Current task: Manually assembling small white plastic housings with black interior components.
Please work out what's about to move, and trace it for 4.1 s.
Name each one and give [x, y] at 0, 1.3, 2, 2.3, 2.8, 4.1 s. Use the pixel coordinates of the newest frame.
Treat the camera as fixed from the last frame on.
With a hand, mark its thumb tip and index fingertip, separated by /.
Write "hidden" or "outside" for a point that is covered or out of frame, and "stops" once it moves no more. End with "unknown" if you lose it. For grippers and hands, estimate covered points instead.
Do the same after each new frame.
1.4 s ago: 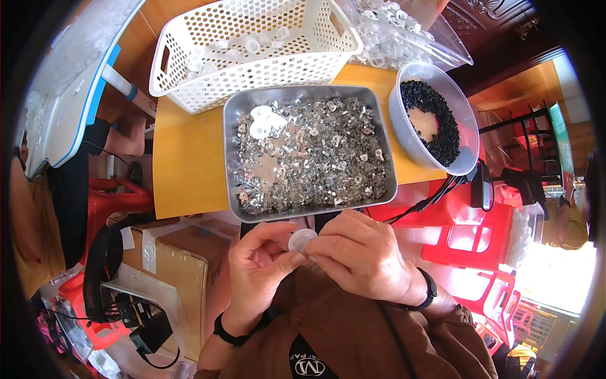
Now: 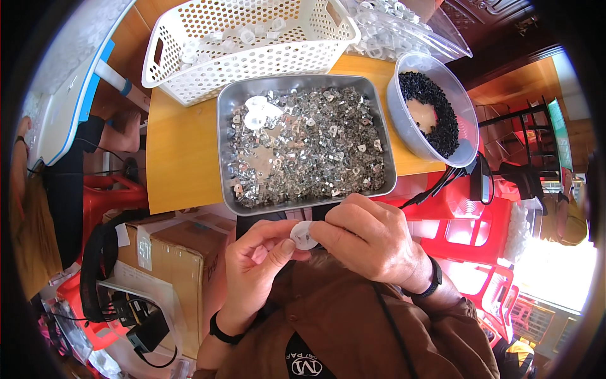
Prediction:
round white plastic housing: [303, 235] [307, 242] [301, 245] [301, 247] [307, 244] [287, 248]
left hand: [291, 241]/[298, 224] [306, 249]/[306, 234] [302, 245]/[298, 235] [303, 248]/[297, 240] [310, 253]/[307, 234] [287, 241]/[286, 231]
right hand: [333, 240]/[323, 226] [321, 251]/[324, 243] [318, 253]/[316, 240] [309, 248]/[314, 235] [309, 243]/[318, 234] [412, 168]/[410, 158]

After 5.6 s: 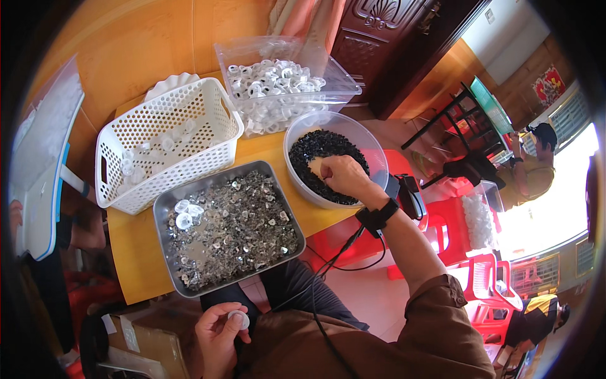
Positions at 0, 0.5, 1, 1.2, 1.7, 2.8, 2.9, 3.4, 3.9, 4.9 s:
round white plastic housing: [239, 319] [254, 314] [246, 318] [245, 318] [245, 318] [251, 322] [251, 322] stops
small black insert: hidden [286, 265] [254, 309] [251, 308] [251, 308] [249, 309] [250, 309] [251, 306] [249, 310] [247, 313]
left hand: [236, 315]/[233, 305] [247, 306]/[254, 305] [253, 312]/[251, 306] [251, 311]/[249, 306] [249, 312]/[246, 306] [247, 315]/[250, 309] [248, 315]/[249, 309] [251, 318]/[246, 304] [255, 326]/[239, 306] [260, 325]/[243, 306]
right hand: [329, 178]/[326, 174] [290, 268]/[293, 260] [262, 310]/[265, 307] [258, 307]/[260, 304] [261, 306]/[257, 306] [256, 308]/[251, 303] [256, 308]/[251, 303] [258, 306]/[253, 300] [260, 308]/[253, 303] [259, 317]/[253, 309]

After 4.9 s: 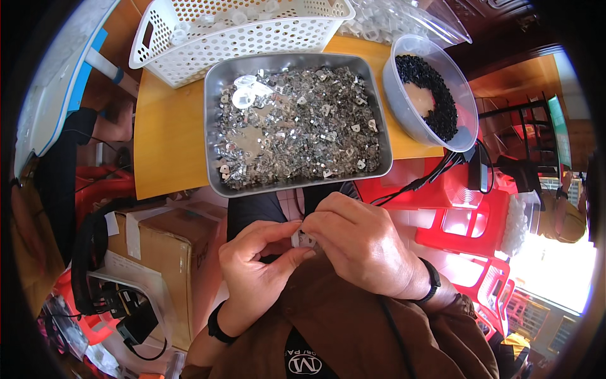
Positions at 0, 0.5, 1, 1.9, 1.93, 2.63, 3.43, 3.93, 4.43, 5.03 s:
round white plastic housing: [303, 239] [300, 228] [305, 226] [305, 236] [305, 236] [304, 220] [303, 222] [305, 230] [309, 220] [304, 224]
left hand: [310, 251]/[298, 222] [304, 239]/[291, 214] [297, 238]/[297, 220] [294, 245]/[295, 237] [294, 245]/[295, 236] [294, 234]/[294, 222] [300, 234]/[292, 223] [299, 236]/[292, 224] [296, 229]/[297, 217] [293, 236]/[292, 224]
right hand: [317, 241]/[316, 229] [314, 227]/[309, 207] [313, 231]/[313, 212] [314, 240]/[315, 228] [313, 241]/[314, 229] [309, 231]/[310, 209] [318, 227]/[321, 211] [314, 238]/[313, 225] [316, 226]/[319, 213] [309, 228]/[319, 223]

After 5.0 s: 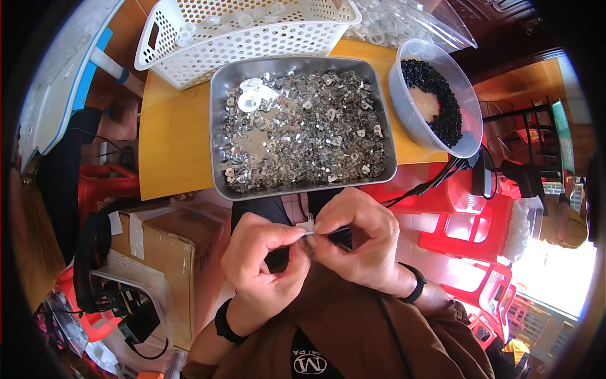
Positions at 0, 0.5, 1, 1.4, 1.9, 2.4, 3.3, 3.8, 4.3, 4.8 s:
round white plastic housing: [307, 229] [303, 237] [304, 229] [298, 224] [308, 234] [314, 226] [308, 236] [308, 240] [306, 253] [299, 234]
small black insert: hidden hidden [302, 233] [307, 233] [312, 233] [318, 233] hidden hidden hidden hidden
left hand: [296, 241]/[295, 230] [298, 241]/[291, 233] [299, 240]/[289, 226] [294, 238]/[282, 226] [301, 247]/[300, 242] [308, 242]/[304, 234] [298, 246]/[293, 239] [304, 247]/[291, 237] [309, 251]/[289, 250] [293, 239]/[279, 229]
right hand: [312, 234]/[322, 229] [312, 246]/[312, 240] [319, 236]/[320, 225] [310, 234]/[315, 217] [315, 239]/[322, 226] [318, 233]/[329, 223] [315, 241]/[325, 233] [317, 246]/[326, 241] [318, 264]/[319, 260] [310, 245]/[314, 238]

